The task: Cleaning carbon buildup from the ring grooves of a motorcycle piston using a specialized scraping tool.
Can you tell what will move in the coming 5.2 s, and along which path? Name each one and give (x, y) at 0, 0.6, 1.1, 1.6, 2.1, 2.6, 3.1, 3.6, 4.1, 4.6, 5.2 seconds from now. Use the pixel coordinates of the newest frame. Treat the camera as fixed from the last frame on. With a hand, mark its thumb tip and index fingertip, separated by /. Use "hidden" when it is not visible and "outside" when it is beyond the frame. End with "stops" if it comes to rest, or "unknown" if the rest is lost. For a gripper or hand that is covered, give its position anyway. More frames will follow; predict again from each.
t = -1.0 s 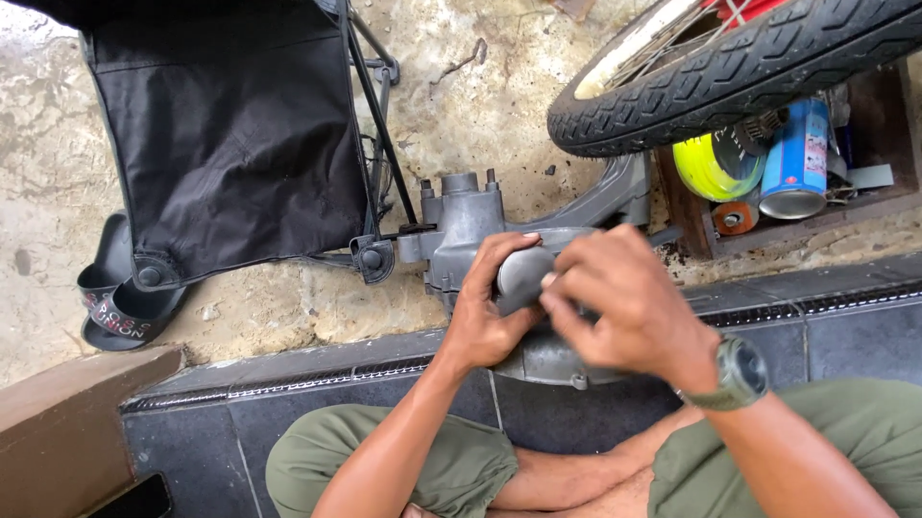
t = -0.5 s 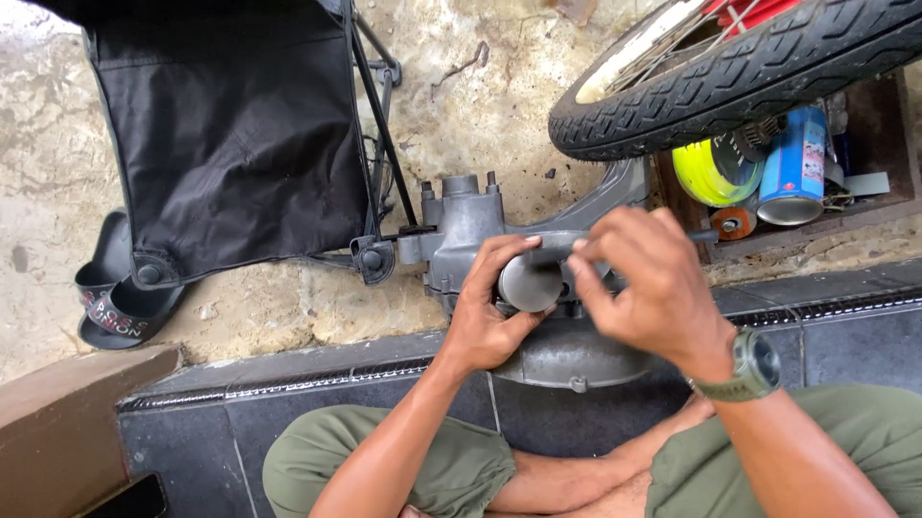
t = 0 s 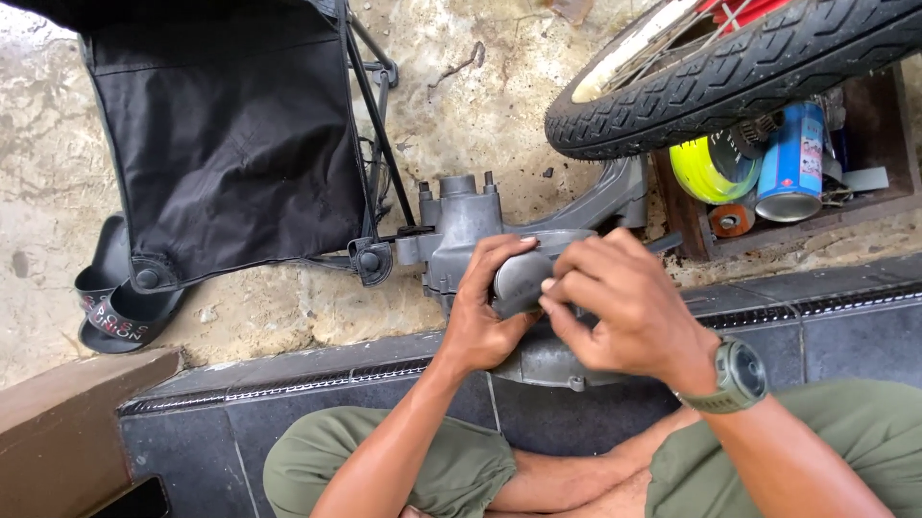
flat dark metal scraping blade: (530, 296) (544, 293) (531, 298) (550, 269) (555, 259) (536, 287) (534, 292) (556, 256) (536, 285) (530, 295) (551, 274)
right hand: (544, 296)/(555, 307) (554, 280)/(570, 290) (546, 299)/(558, 309) (563, 271)/(580, 282) (568, 267)/(582, 276) (543, 290)/(563, 310) (544, 286)/(564, 307) (570, 260)/(588, 279) (544, 286)/(566, 310) (538, 295)/(561, 312) (563, 273)/(584, 289)

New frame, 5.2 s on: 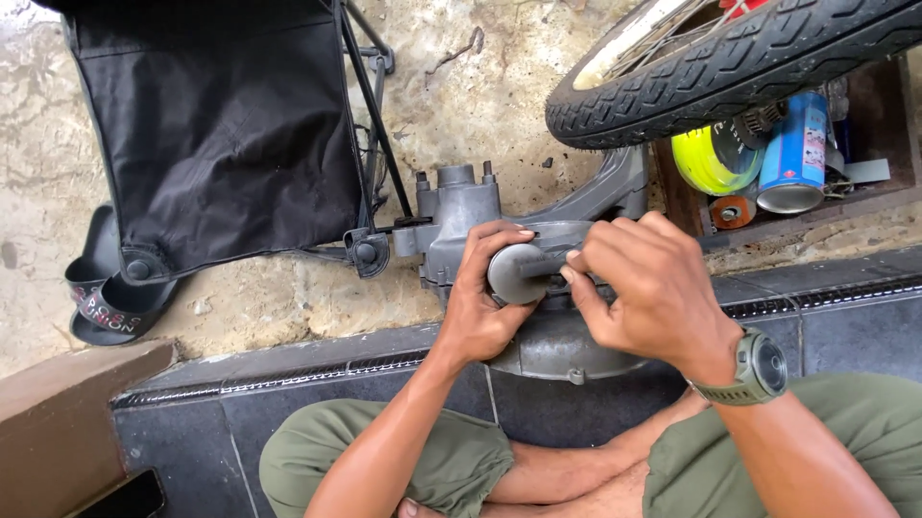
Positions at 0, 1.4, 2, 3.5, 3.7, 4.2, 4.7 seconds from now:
flat dark metal scraping blade: (552, 266) (548, 267) (535, 286) (549, 284) (556, 267) stops
left hand: (535, 292)/(530, 235) (527, 295)/(513, 228) (542, 286)/(510, 241) (545, 281)/(509, 241) (545, 283)/(513, 243) (545, 281)/(513, 241) (543, 290)/(519, 246)
right hand: (564, 264)/(585, 281) (562, 266)/(587, 289) (539, 291)/(559, 294) (534, 285)/(576, 279) (542, 271)/(586, 270) (534, 278)/(572, 273) (550, 244)/(591, 262)

